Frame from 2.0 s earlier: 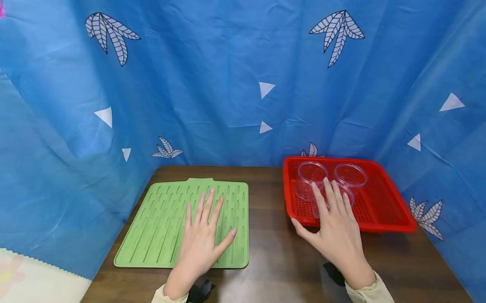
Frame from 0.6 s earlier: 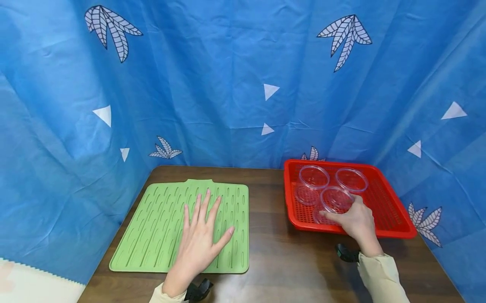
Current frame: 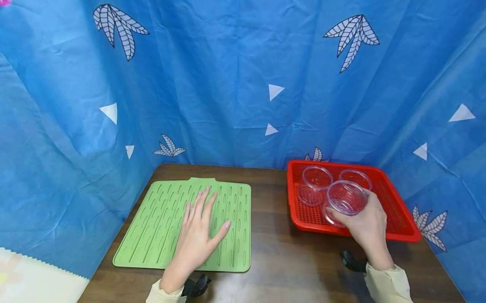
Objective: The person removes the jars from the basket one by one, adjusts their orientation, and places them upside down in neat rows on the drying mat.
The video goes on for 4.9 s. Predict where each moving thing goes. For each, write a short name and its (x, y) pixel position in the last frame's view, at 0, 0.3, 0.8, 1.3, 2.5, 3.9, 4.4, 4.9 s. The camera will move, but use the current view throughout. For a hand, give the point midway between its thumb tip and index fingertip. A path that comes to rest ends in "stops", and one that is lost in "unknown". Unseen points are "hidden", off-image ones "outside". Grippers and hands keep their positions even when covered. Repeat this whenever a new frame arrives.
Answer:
clear plastic jar: (342, 205) (343, 196) (316, 195) (298, 194) (273, 199) (266, 198) (264, 200) (259, 197)
left hand: (222, 209) (217, 205) (227, 202) (240, 200) (260, 202) (244, 198) (242, 198) (237, 196)
right hand: (349, 200) (344, 194) (316, 193) (293, 193) (258, 198) (285, 196) (284, 195) (281, 191)

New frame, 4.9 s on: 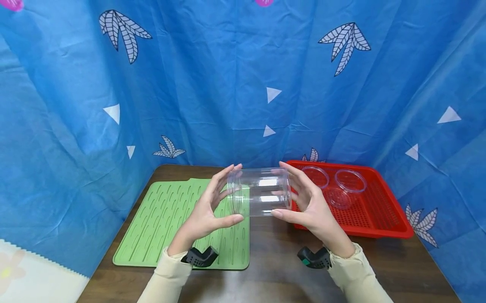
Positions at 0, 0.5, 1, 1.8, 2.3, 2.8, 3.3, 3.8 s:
clear plastic jar: (259, 192) (253, 177) (232, 171) (179, 172) (161, 180) (158, 184) stops
left hand: (237, 192) (208, 205) (175, 227) (151, 243) stops
right hand: (279, 187) (267, 173) (235, 166) (178, 164) (158, 174) (152, 177) (150, 180) (151, 175)

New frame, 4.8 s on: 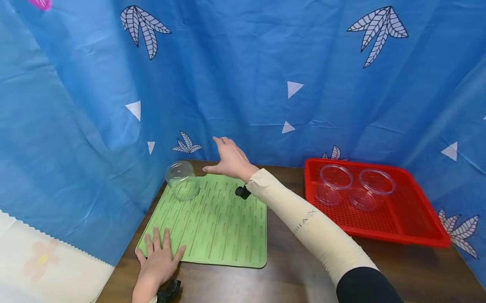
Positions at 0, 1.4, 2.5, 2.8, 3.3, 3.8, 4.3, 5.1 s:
clear plastic jar: (333, 184) (333, 184) (331, 183) (332, 184) (332, 180) (331, 173) (331, 166) (291, 160)
right hand: (206, 152) (335, 149) (337, 179) (337, 181) (337, 176) (335, 173) (330, 166) (280, 158)

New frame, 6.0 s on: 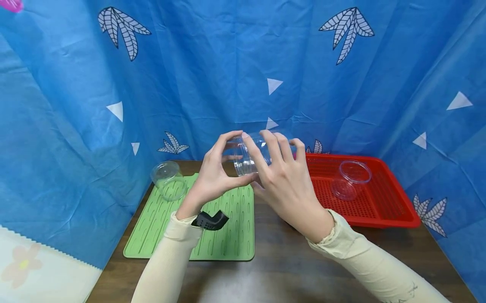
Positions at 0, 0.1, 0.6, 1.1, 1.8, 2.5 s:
clear plastic jar: (258, 153) (258, 155) (258, 161) (259, 168) (252, 164) (224, 158)
left hand: (250, 155) (246, 155) (241, 162) (240, 167) (230, 159) (195, 183)
right hand: (249, 157) (248, 163) (279, 156) (284, 160) (275, 157) (238, 151)

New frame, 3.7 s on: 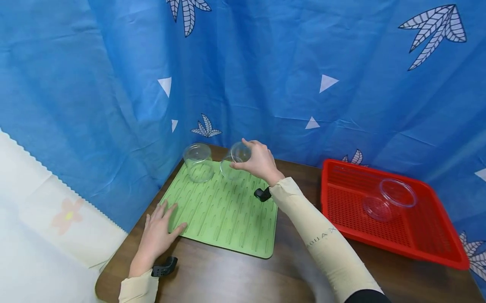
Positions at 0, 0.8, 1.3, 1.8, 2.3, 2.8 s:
right hand: (235, 151) (223, 156) (221, 157) (222, 155) (229, 153) (243, 147)

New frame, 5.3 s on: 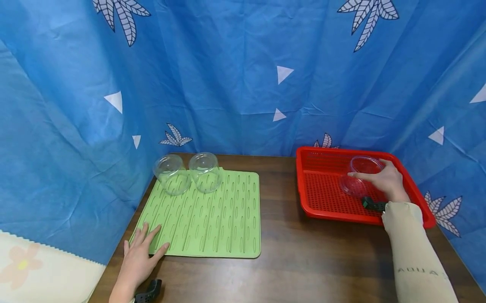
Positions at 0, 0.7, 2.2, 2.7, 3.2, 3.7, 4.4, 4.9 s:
clear plastic jar: (361, 176) (363, 177) (315, 135) (293, 134) (281, 142) (273, 149) (266, 159) (273, 173)
right hand: (372, 168) (374, 172) (317, 132) (289, 132) (273, 133) (265, 139) (273, 167) (289, 164)

